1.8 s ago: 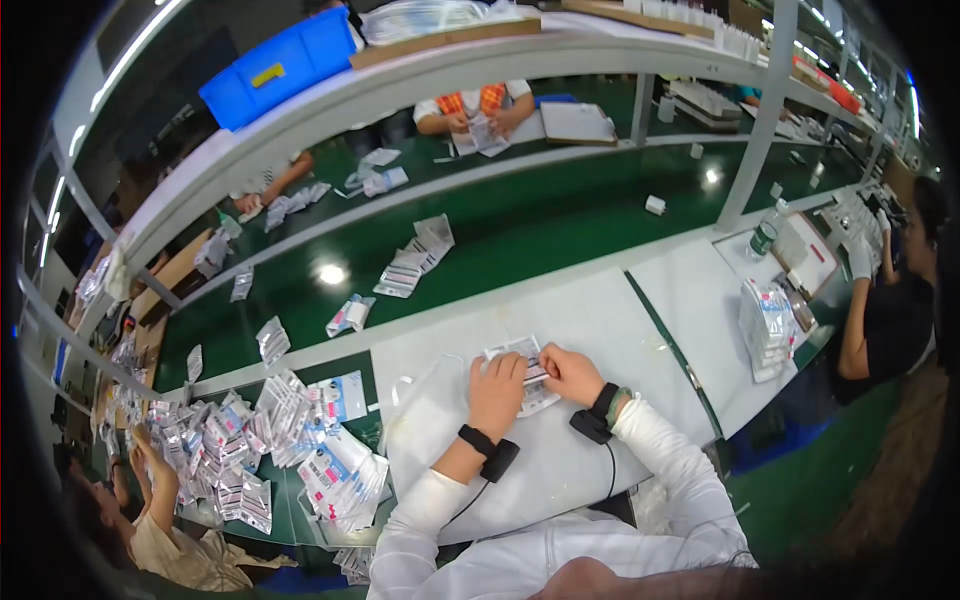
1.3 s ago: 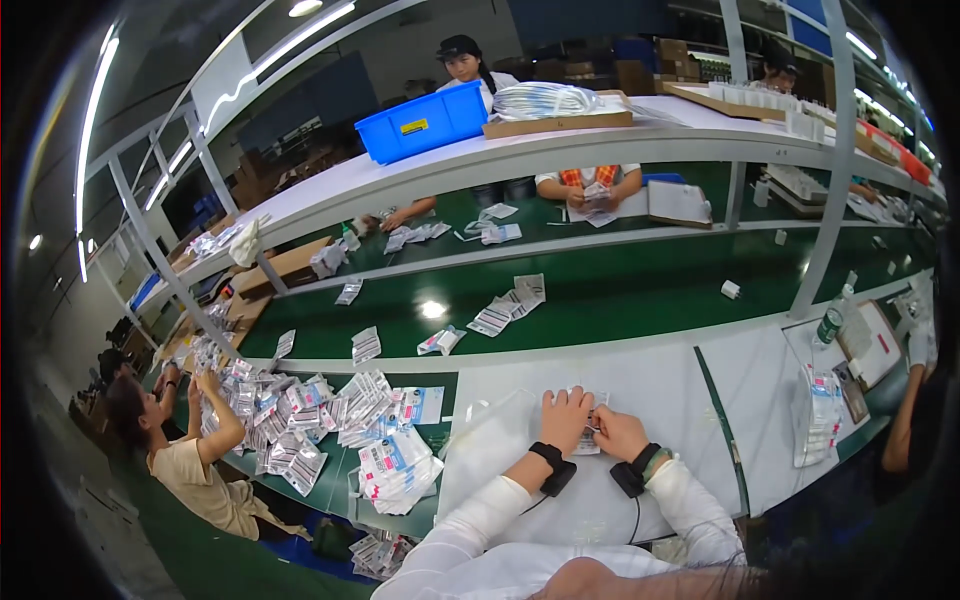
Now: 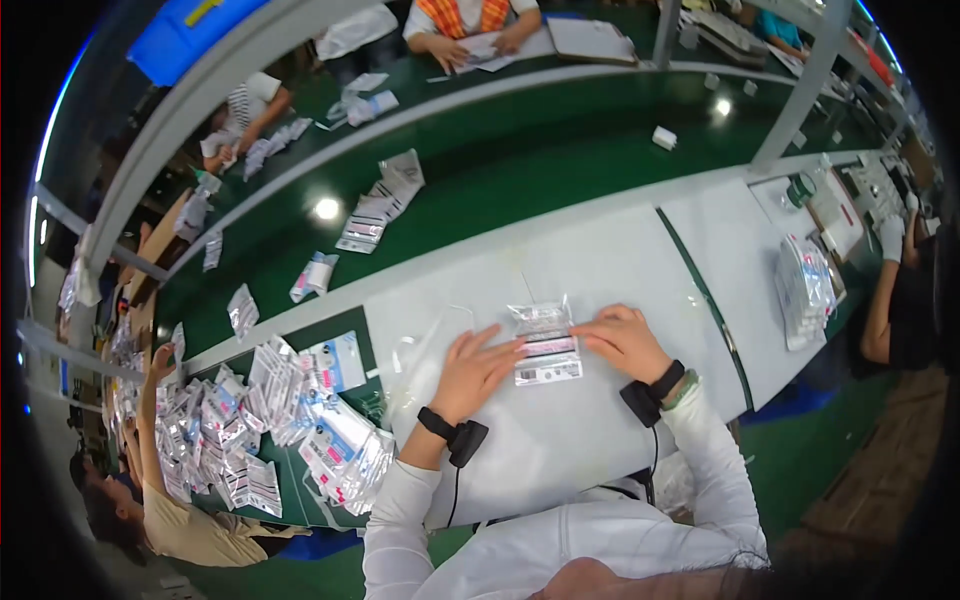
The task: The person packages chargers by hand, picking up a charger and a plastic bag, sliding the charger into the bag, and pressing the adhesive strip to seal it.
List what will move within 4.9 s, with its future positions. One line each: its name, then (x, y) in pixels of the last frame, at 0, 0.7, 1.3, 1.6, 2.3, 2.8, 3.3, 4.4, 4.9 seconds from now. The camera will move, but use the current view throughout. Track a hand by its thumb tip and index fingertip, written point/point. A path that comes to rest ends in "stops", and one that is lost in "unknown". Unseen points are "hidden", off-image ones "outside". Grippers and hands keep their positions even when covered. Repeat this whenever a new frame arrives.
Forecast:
left hand: (513, 372)/(524, 353) (516, 364)/(523, 353) (519, 362)/(526, 352) (522, 363)/(529, 354) (523, 367)/(529, 354) (516, 367)/(524, 355) (493, 359)/(501, 348) (497, 363)/(519, 346) (524, 369)/(526, 343)
right hand: (585, 347)/(576, 331) (527, 381)/(532, 367) (536, 386)/(537, 371) (537, 389)/(538, 376) (545, 388)/(551, 376) (580, 388)/(585, 376) (743, 448)/(746, 443) (581, 340)/(562, 334) (583, 356)/(571, 334)

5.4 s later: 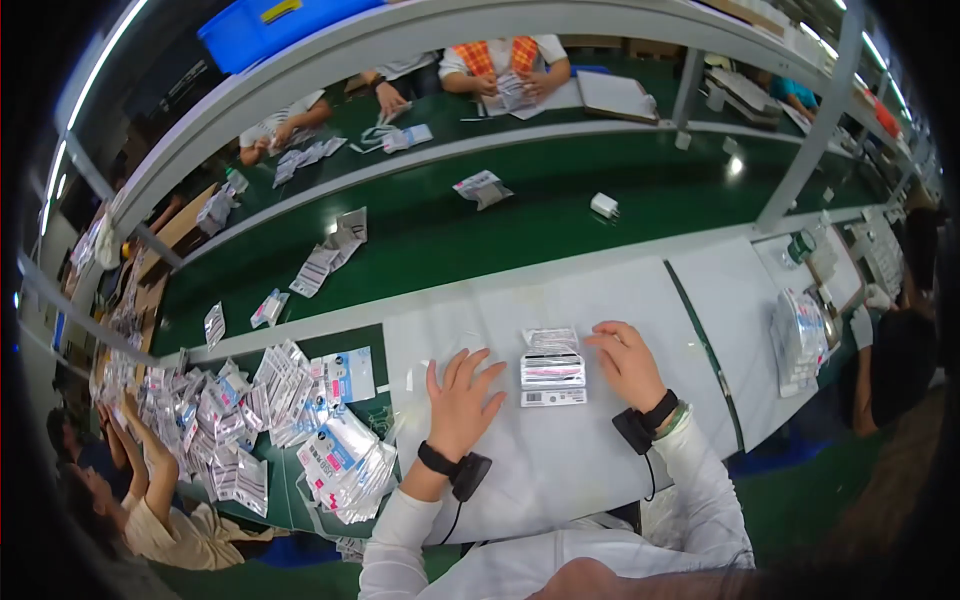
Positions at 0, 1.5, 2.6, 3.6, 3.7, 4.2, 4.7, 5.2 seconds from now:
printed silver plastic bag: hidden (398, 384) (558, 369) (567, 376) (569, 376) (567, 372) (566, 367) (557, 353)
white charger: (605, 206) (605, 206) (605, 206) (555, 209) (553, 212) (564, 314) (567, 414) (570, 388)
left hand: (502, 392)/(504, 368) (378, 385)/(375, 383) (560, 412)/(570, 398) (549, 390)/(565, 375) (550, 390)/(567, 374) (553, 391)/(566, 372) (560, 384)/(568, 372) (566, 374)/(573, 359)
right hand: (595, 363)/(584, 334) (570, 359)/(572, 319) (567, 383)/(545, 356) (561, 226)/(546, 205) (560, 227)/(542, 209) (572, 326)/(561, 299) (584, 418)/(574, 399) (583, 390)/(584, 371)

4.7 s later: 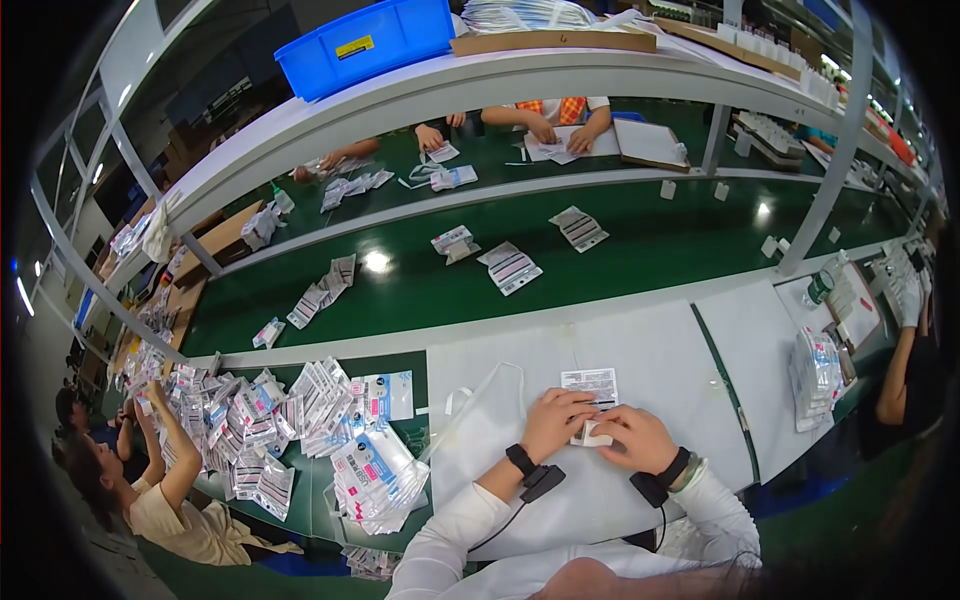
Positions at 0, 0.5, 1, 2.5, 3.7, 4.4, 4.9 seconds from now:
white charger: (594, 435) (598, 413) hidden hidden hidden hidden hidden
left hand: (584, 418)/(592, 408) (590, 409)/(598, 395) (589, 405)/(599, 388) (548, 439)/(562, 415) (559, 432)/(568, 413) unknown
right hand: (605, 449)/(597, 431) (606, 424)/(607, 405) (606, 407)/(609, 386) (614, 429)/(606, 409) (565, 443)/(572, 437) stops

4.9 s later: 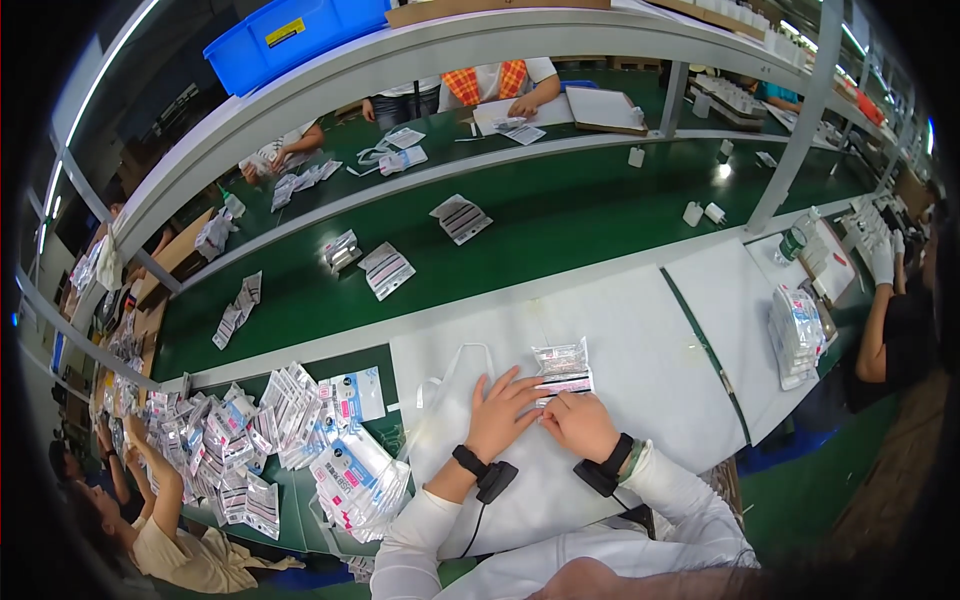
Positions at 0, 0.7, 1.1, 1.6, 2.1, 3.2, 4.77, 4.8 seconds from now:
left hand: (538, 412)/(546, 392) (527, 414)/(534, 393) (521, 414)/(530, 393) (512, 413)/(522, 392) (514, 409)/(541, 389) (531, 411)/(533, 390) (503, 394)/(499, 374) (504, 393)/(500, 374)
right hand: (544, 421)/(551, 414) (570, 421)/(576, 414) (743, 470)/(742, 475) (689, 510)/(689, 517) (765, 415)/(762, 408) (586, 402)/(577, 374) (625, 361)/(611, 357) (629, 361)/(616, 356)

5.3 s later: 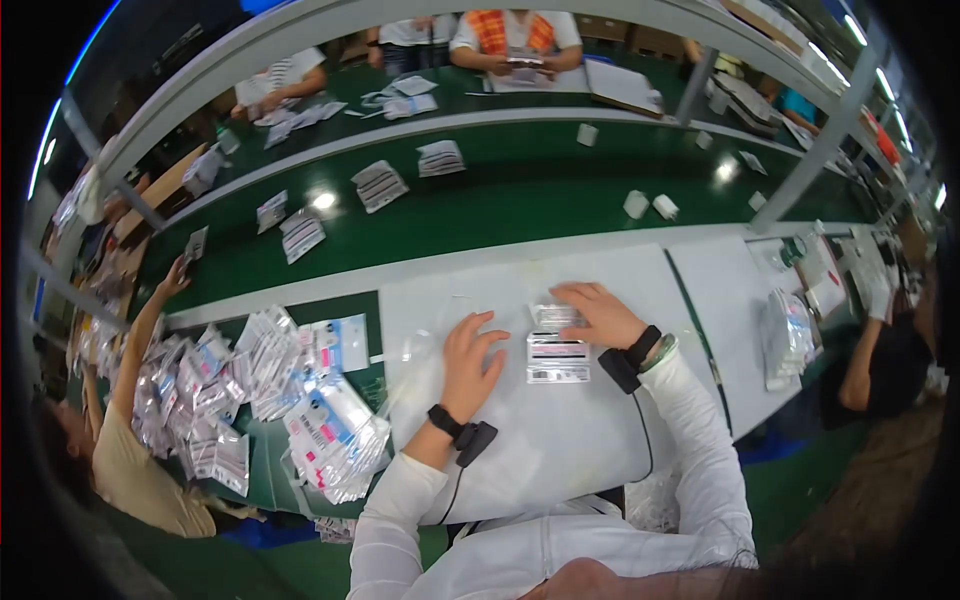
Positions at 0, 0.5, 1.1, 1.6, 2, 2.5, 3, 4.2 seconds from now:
printed silver plastic bag: (558, 343) (436, 218) stops
printed silver plastic bag: hidden hidden (347, 424) (537, 343) (543, 342) (545, 347) stops
white charger: (636, 204) (636, 204) (636, 204) (636, 204) (636, 204) (636, 204) (636, 204) (546, 235)
left hand: (500, 354)/(504, 337) (382, 403)/(371, 376) (327, 413)/(322, 409) (518, 340)/(506, 323) (549, 370)/(549, 346) (544, 389)/(549, 379) (525, 377)/(539, 363) (534, 364)/(561, 347)
right hand: (568, 317)/(557, 293) (573, 288)/(568, 269) (560, 321)/(553, 310) (555, 331)/(556, 291) (560, 328)/(559, 293) (551, 367)/(529, 339) (564, 399)/(532, 328) (566, 249)/(562, 223)

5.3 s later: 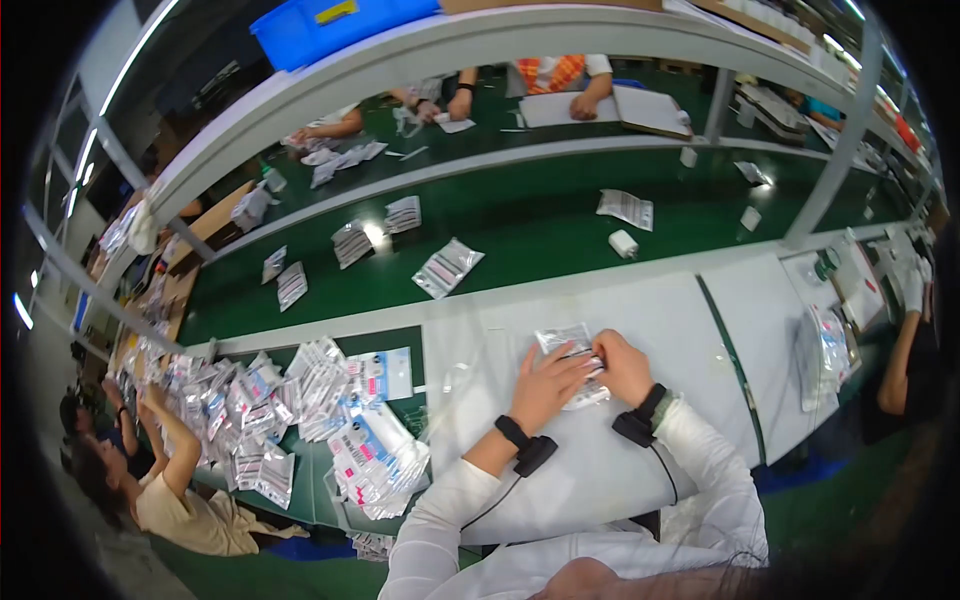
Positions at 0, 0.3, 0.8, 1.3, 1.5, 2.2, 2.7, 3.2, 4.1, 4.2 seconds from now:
left hand: (581, 380)/(590, 367) (566, 364)/(571, 351) (558, 364)/(561, 353) (545, 408)/(558, 384) (545, 415)/(558, 391) (551, 431)/(561, 402) (541, 429)/(555, 403) (534, 426)/(548, 392) (555, 416)/(559, 384) (557, 410)/(560, 383)
right hand: (595, 373)/(598, 354) (592, 380)/(590, 365) (593, 381)/(588, 368) (607, 395)/(596, 377) (613, 381)/(602, 371) (567, 413)/(570, 406) (758, 442)/(756, 445) (757, 501)/(761, 497) (621, 389)/(604, 367) (615, 391)/(601, 365)

